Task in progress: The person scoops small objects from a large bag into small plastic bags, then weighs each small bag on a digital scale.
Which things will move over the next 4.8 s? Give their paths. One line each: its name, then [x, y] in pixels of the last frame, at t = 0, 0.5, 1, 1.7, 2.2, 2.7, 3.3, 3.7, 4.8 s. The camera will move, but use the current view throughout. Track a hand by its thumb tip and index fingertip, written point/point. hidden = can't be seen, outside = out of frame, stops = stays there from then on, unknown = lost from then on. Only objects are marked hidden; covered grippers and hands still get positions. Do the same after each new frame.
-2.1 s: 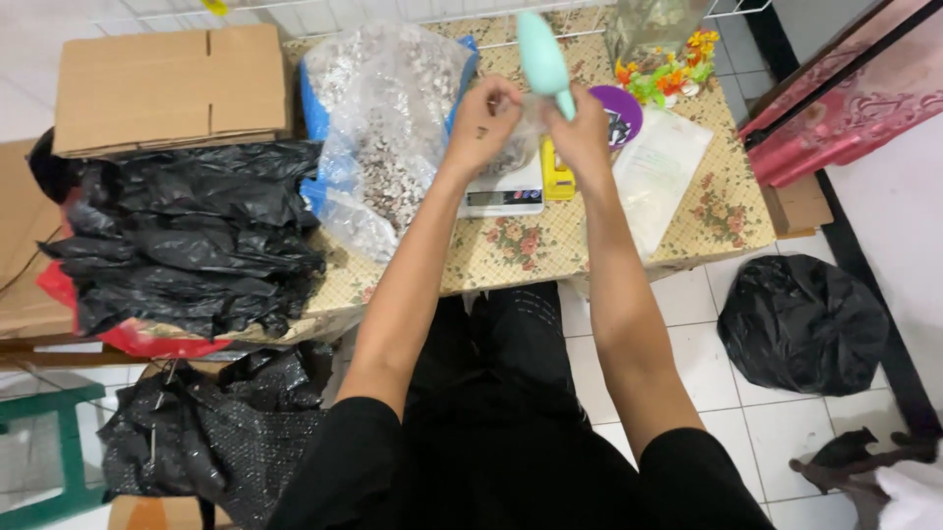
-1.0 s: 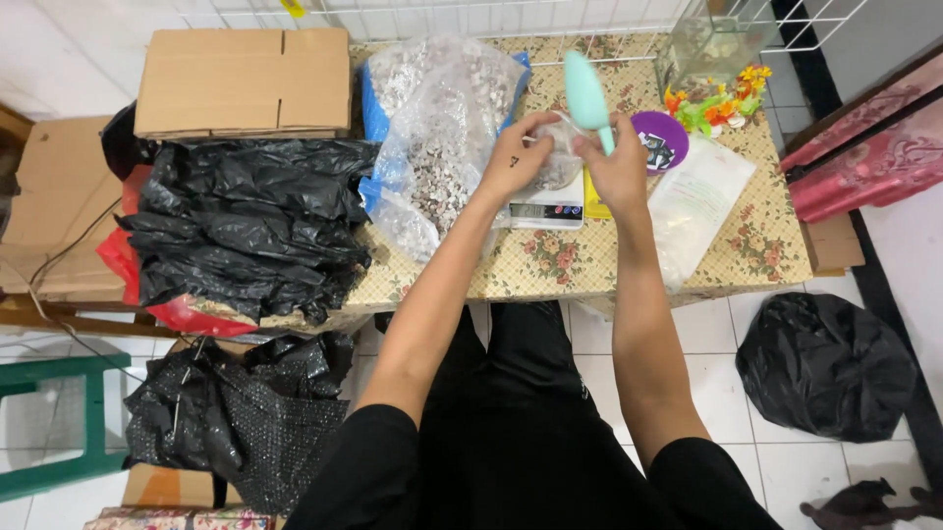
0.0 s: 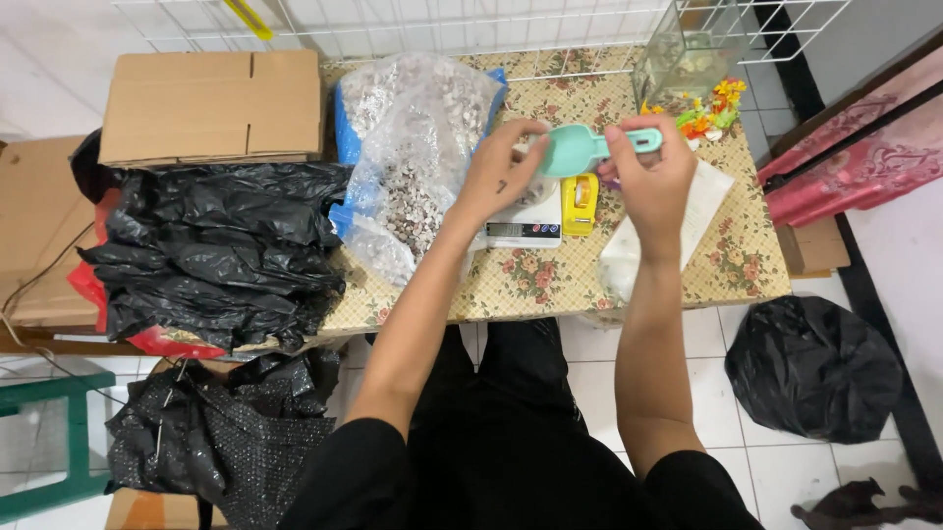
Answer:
mint green plastic scoop: [589, 149] [586, 165] [569, 173] [570, 171] [572, 171] [576, 172] [591, 170] [593, 167] [600, 170]
small clear plastic bag of pebbles: [533, 168] [529, 182] [525, 174] stops
left hand: [551, 141]/[552, 130] [515, 205]/[520, 164] [521, 199]/[520, 159] [511, 189]/[519, 158] [505, 185]/[519, 156] [549, 169]/[527, 159] [520, 156]/[519, 146] [478, 157]/[491, 145] [493, 178]/[499, 163]
right hand: [610, 132]/[616, 129] [618, 133]/[618, 144] [597, 155]/[595, 162] [600, 155]/[601, 162] [617, 159]/[610, 170] [621, 164]/[613, 177] [643, 170]/[633, 184] [650, 166]/[638, 180] [646, 157]/[642, 161]

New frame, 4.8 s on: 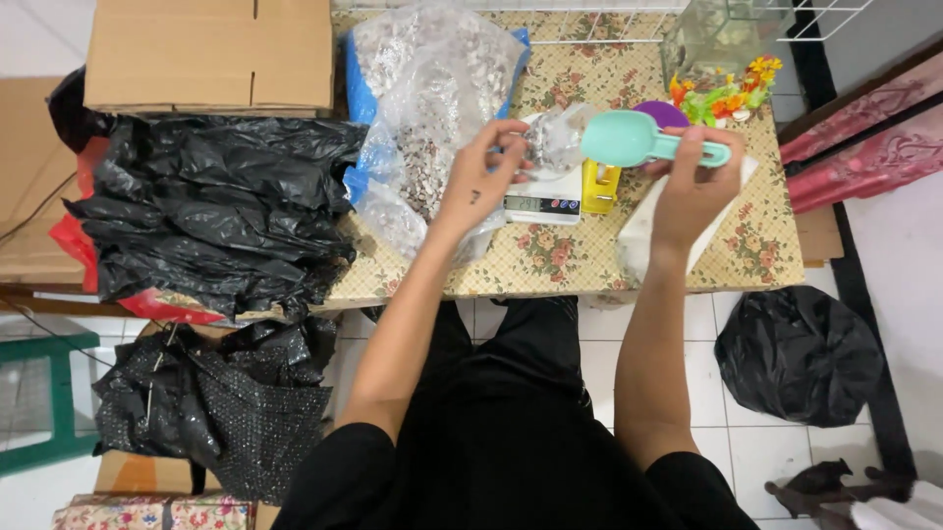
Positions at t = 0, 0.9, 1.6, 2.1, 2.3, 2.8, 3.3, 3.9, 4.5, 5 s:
mint green plastic scoop: [642, 141] [580, 144] [597, 142] [595, 144] [590, 146] [592, 160] [592, 159] [605, 143] [623, 146] [559, 156]
left hand: [524, 145]/[530, 129] [550, 147]/[551, 106] [561, 115]/[562, 118] [583, 125]/[572, 125] [535, 131]/[542, 114] [529, 147]/[558, 111] [525, 144]/[547, 121] [538, 141]/[554, 109] [539, 117]/[548, 123] [432, 97]/[453, 86]
right hand: [696, 130]/[689, 134] [596, 149]/[604, 145] [627, 139]/[613, 136] [590, 152]/[602, 142] [599, 154]/[607, 142] [596, 167]/[608, 156] [602, 179]/[612, 166] [621, 166]/[629, 148] [643, 167]/[648, 151] [586, 174]/[588, 152]

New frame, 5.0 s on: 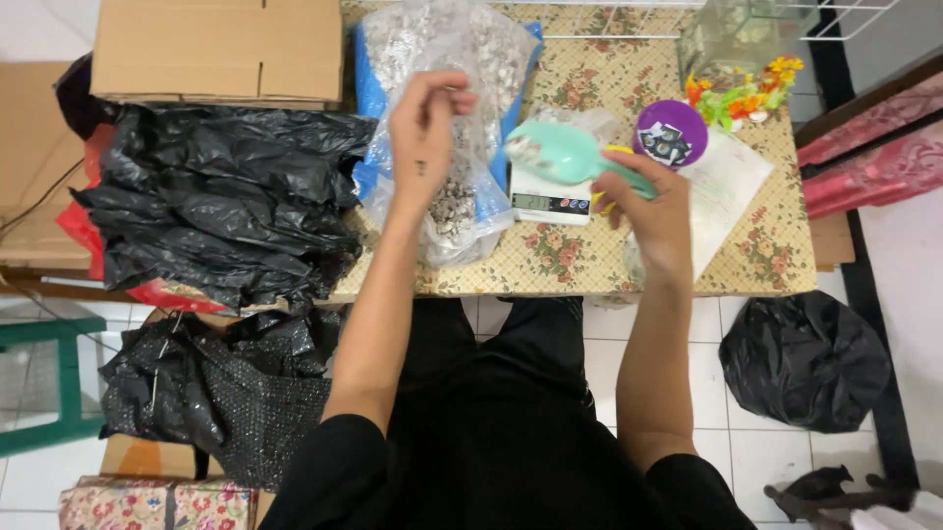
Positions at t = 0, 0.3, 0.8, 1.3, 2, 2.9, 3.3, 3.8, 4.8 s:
mint green plastic scoop: [572, 156] [470, 172] [538, 147] [668, 154] [612, 154] [609, 149] [606, 146] [602, 148] [667, 151]
left hand: [444, 93]/[465, 82] [366, 85]/[389, 81] [408, 104]/[425, 94] [519, 139]/[539, 123] [587, 148]/[590, 135] [540, 158]/[550, 119] [535, 154]/[552, 127] [534, 148]/[542, 131] [556, 148]/[554, 143]
right hand: [599, 175]/[602, 153] [491, 205]/[484, 180] [561, 181]/[570, 160] [683, 171]/[695, 154] [613, 170]/[624, 144] [615, 169]/[622, 139] [616, 163]/[620, 137] [626, 169]/[626, 148] [699, 181]/[697, 158]

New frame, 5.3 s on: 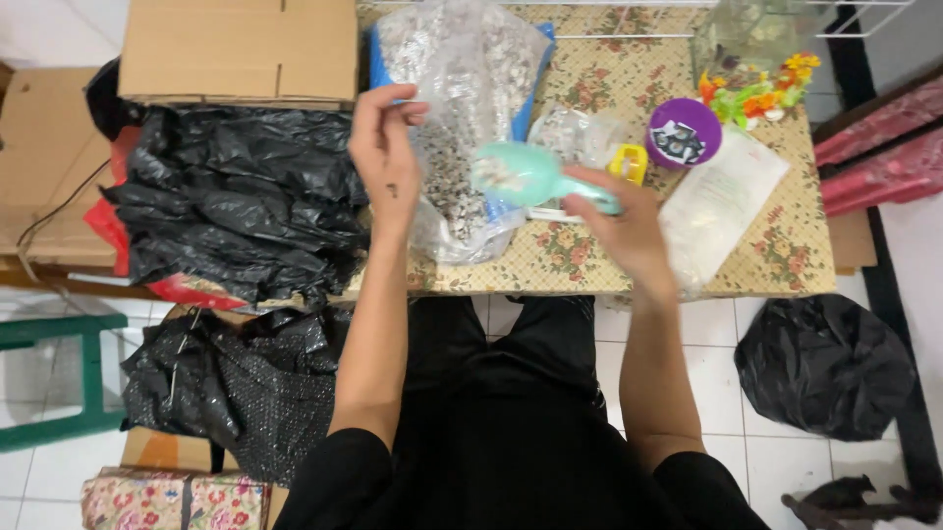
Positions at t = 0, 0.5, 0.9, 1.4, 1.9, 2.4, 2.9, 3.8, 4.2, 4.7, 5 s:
mint green plastic scoop: [533, 177] [492, 164] [667, 138] [649, 166] [635, 160] [632, 150] [633, 150] [629, 147] [620, 144] [616, 153] [612, 151]
left hand: [390, 107]/[411, 94] [382, 112]/[400, 97] [488, 120]/[506, 114] [603, 156]/[580, 126] [606, 159]/[608, 151] [550, 154]/[564, 123] [556, 162]/[563, 126] [559, 156]/[564, 128] [557, 158]/[570, 118] [552, 153]/[572, 112] [553, 145]/[565, 110]
right hand: [566, 198]/[565, 166] [546, 190]/[513, 180] [683, 172]/[701, 144] [658, 193]/[674, 164] [641, 181]/[650, 154] [646, 176]/[653, 147] [653, 174]/[647, 149] [647, 174]/[651, 147] [637, 169]/[640, 141] [633, 175]/[639, 147] [625, 170]/[627, 147]

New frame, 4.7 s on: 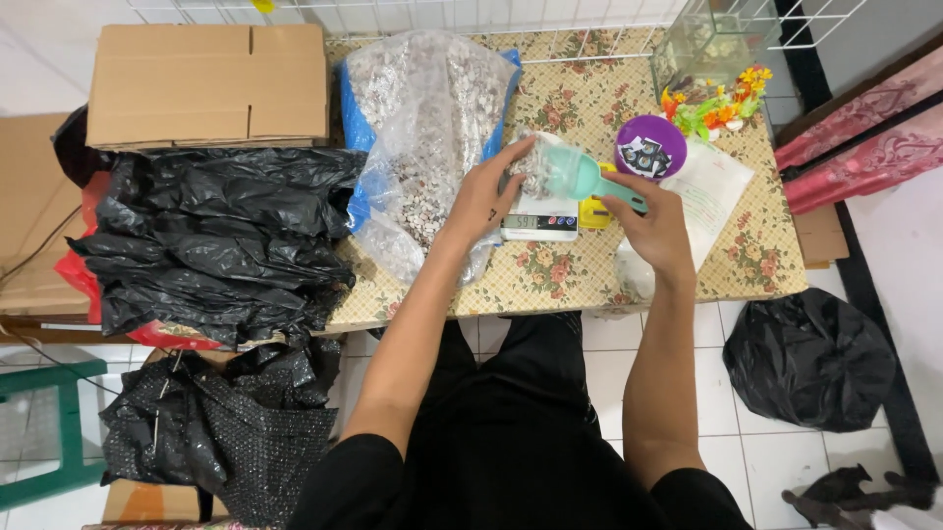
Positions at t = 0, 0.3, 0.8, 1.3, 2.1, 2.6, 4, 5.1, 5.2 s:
mint green plastic scoop: [582, 175] [579, 172] [574, 169] [607, 167] [612, 168] [443, 197] [632, 180] [600, 181] [599, 179]
left hand: [521, 178]/[537, 138] [522, 170]/[530, 136] [521, 170]/[529, 148] [538, 180]/[547, 149] [468, 152]/[477, 138] [336, 162]/[355, 151] [529, 181]/[535, 154] [597, 150]/[594, 156] [597, 157]/[596, 154]
right hand: [600, 195]/[604, 168] [593, 191]/[593, 168] [592, 187]/[593, 170] [629, 191]/[630, 170] [646, 200]/[649, 174] [478, 226]/[456, 210] [651, 198]/[659, 180] [603, 196]/[607, 173] [602, 192]/[607, 169]

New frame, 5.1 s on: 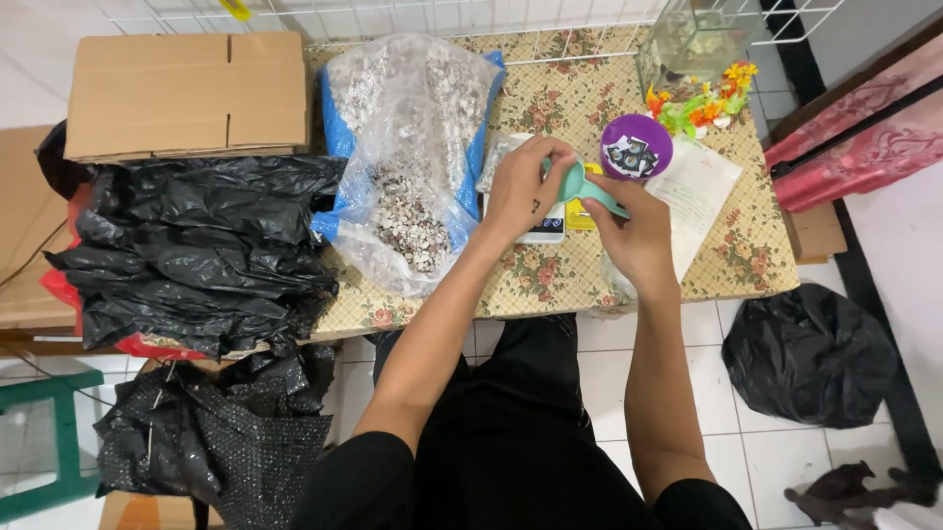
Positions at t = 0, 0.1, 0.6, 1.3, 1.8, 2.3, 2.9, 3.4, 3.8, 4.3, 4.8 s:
mint green plastic scoop: [581, 185] [579, 183] [584, 176] [569, 179] [569, 179] [562, 177] [610, 170] [625, 175] [628, 172] [596, 173] [424, 207]
small clear plastic bag of pebbles: [511, 159] [511, 157] [526, 170] [526, 163] [516, 166] [517, 167] [534, 161] [546, 163] [532, 166] [508, 170] [508, 170]
left hand: [577, 154]/[575, 160] [577, 161]/[576, 158] [511, 197]/[515, 167] [529, 165]/[530, 161] [508, 175]/[514, 135] [506, 172]/[514, 154] [512, 173]/[511, 159] [536, 181]/[538, 157] [525, 176]/[525, 149] [365, 161]/[375, 145] [312, 175]/[318, 158]
right hand: [584, 201]/[587, 177] [583, 196]/[587, 173] [607, 195]/[604, 172] [588, 196]/[589, 170] [585, 195]/[585, 172] [578, 188]/[578, 174] [632, 188]/[631, 171] [653, 198]/[653, 179] [662, 193]/[661, 176] [632, 200]/[634, 175] [466, 228]/[439, 218]

